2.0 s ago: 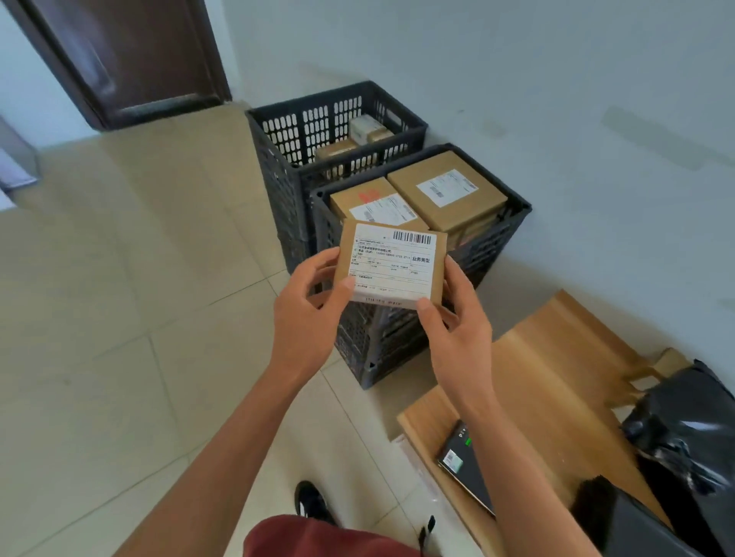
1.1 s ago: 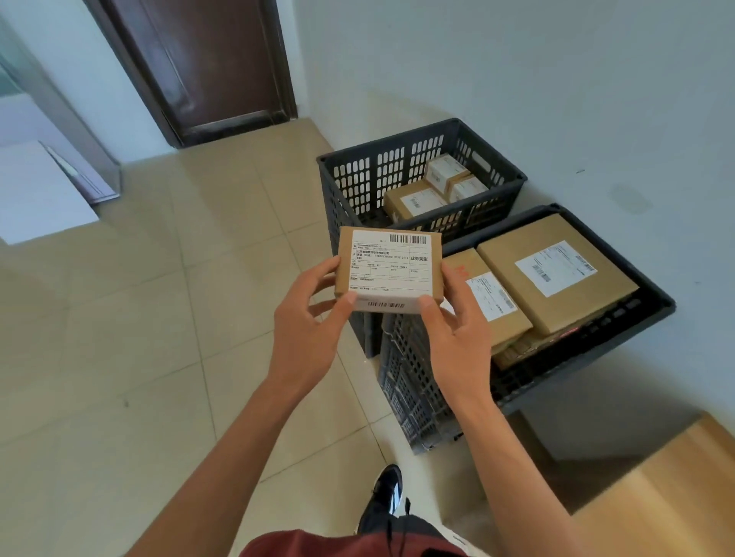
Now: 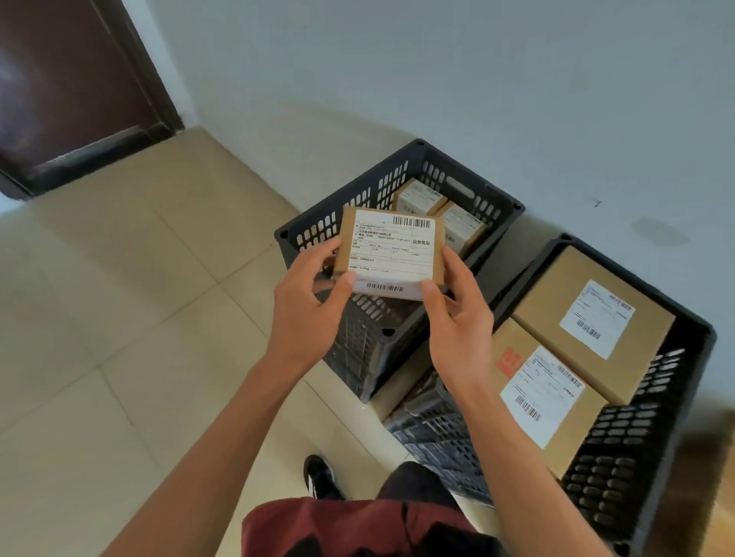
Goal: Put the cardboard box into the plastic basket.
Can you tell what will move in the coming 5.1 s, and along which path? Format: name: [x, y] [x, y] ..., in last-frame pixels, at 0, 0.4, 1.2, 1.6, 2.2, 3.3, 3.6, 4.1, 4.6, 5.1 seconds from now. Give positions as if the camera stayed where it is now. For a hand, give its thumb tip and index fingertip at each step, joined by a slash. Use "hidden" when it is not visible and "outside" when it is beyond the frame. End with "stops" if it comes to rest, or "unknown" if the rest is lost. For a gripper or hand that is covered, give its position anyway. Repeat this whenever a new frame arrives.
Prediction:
small cardboard box with white label: [390, 251] [404, 224] [416, 214] [406, 223] [403, 221] [404, 219] [400, 215] stops
left hand: [345, 275]/[343, 236] [366, 230]/[367, 200] [388, 205]/[392, 192] [385, 217]/[390, 207] [385, 224]/[387, 210] [381, 232]/[386, 214] [386, 220]/[394, 203] [440, 222]/[453, 222] [570, 415]/[599, 410] outside
right hand: [429, 283]/[446, 246] [431, 249]/[449, 221] [430, 228]/[443, 211] [415, 236]/[426, 220] [406, 236]/[418, 222] [397, 240]/[403, 218] [408, 226]/[419, 214] [478, 259]/[491, 253] [620, 532]/[658, 534] outside

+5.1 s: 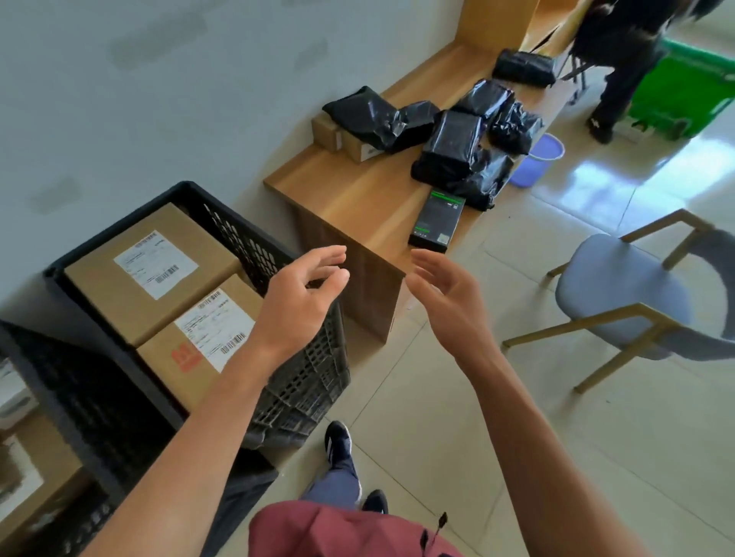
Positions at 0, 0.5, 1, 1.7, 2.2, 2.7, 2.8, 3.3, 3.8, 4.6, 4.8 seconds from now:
small cardboard box with white label: [361, 146] [361, 146] [361, 146] [361, 146] [361, 146] [361, 146] [361, 146] [361, 146] [366, 135] [366, 131] [369, 127]
black plastic mailer bag: [367, 117] [367, 117] [367, 117] [367, 117] [367, 117] [367, 117] [367, 117] [370, 102] [375, 109] stops
left hand: [343, 270]/[345, 246] [389, 181]/[391, 163] [470, 144]/[468, 131] [437, 129]/[432, 119] [388, 113]/[382, 108] [366, 127]/[358, 127] [364, 128]/[355, 129] [369, 126]/[360, 128] [372, 130]/[355, 138] [370, 114]/[357, 105] [373, 104]/[357, 93]
right hand: [408, 272]/[411, 246] [436, 192]/[438, 173] [506, 161]/[504, 146] [477, 132]/[470, 120] [428, 110]/[421, 102] [388, 143]/[377, 139] [380, 143]/[368, 136] [390, 125]/[381, 115] [392, 123]/[386, 116] stops

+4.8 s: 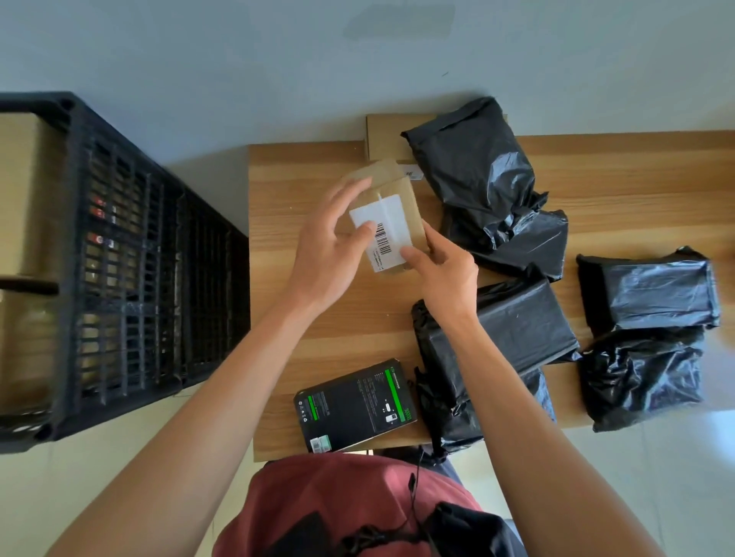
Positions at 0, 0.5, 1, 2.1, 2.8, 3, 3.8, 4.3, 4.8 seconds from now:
small cardboard box with white label: [382, 218] [388, 207] [364, 237] [351, 244] [202, 283] [99, 323] outside outside outside
left hand: [369, 221]/[366, 175] [391, 258]/[346, 200] [348, 298]/[329, 223] [296, 289]/[269, 245] [115, 411]/[53, 376] outside outside outside outside
right hand: [406, 248]/[419, 221] [397, 265]/[383, 253] [407, 239]/[431, 203] [394, 298]/[413, 263] [236, 373]/[235, 301] [118, 417]/[84, 348] outside outside outside

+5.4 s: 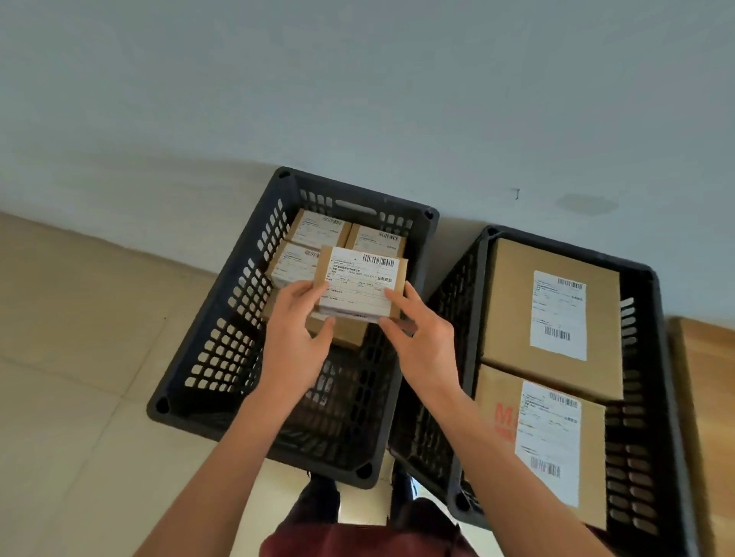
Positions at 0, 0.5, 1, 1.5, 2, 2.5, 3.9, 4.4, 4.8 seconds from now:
left hand: [330, 323]/[323, 282] [327, 318]/[327, 287] [333, 325]/[336, 287] [329, 316]/[337, 281] [316, 319]/[325, 283] [322, 293]/[324, 271] outside outside outside
right hand: [383, 326]/[389, 285] [367, 308]/[374, 287] [365, 310]/[379, 290] [366, 305]/[378, 283] [348, 325]/[348, 285] [349, 305]/[352, 285] outside outside outside

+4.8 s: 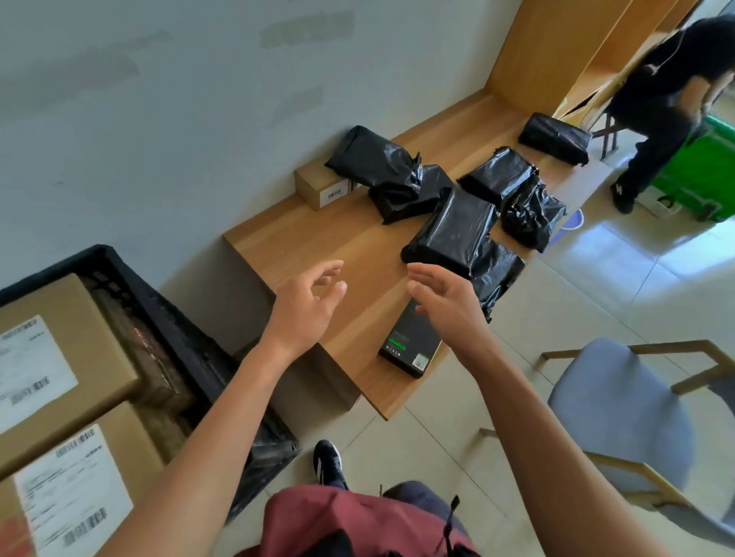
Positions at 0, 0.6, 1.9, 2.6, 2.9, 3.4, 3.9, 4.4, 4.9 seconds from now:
small cardboard box with white label: [323, 181] [323, 181] [325, 177] [338, 179] [348, 174] [332, 181] [331, 183] [351, 198] [348, 170]
left hand: [342, 281]/[342, 260] [341, 225]/[335, 214] [326, 193]/[305, 188] [319, 189]/[320, 184] [326, 186]/[329, 178] [318, 177]/[307, 177] [321, 184]/[305, 174] [324, 164]/[312, 164] [350, 174]/[322, 172]
right hand: [411, 281]/[408, 260] [391, 207]/[384, 196] [353, 181]/[353, 163] [364, 164]/[364, 154] [375, 136]/[390, 163] [376, 176]/[365, 167] [371, 174]/[369, 180] [374, 171]/[356, 171] [375, 169]/[375, 155]

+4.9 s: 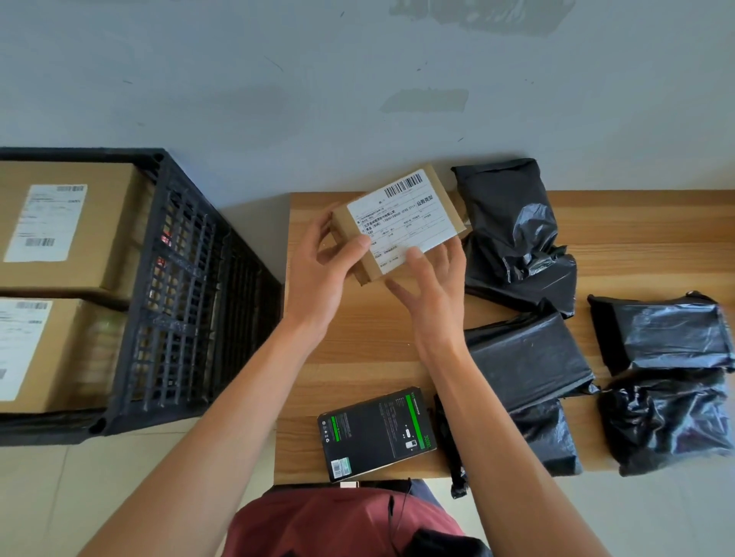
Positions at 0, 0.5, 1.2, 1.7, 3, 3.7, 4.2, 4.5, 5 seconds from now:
small cardboard box with white label: [400, 222] [418, 231] [332, 250] outside outside outside outside outside outside
left hand: [368, 239]/[348, 212] [367, 219]/[333, 186] [290, 281]/[257, 239] outside outside outside outside outside outside
right hand: [408, 251]/[442, 226] [462, 234]/[461, 210] [380, 265]/[402, 221] [67, 454]/[109, 353] outside outside outside outside outside

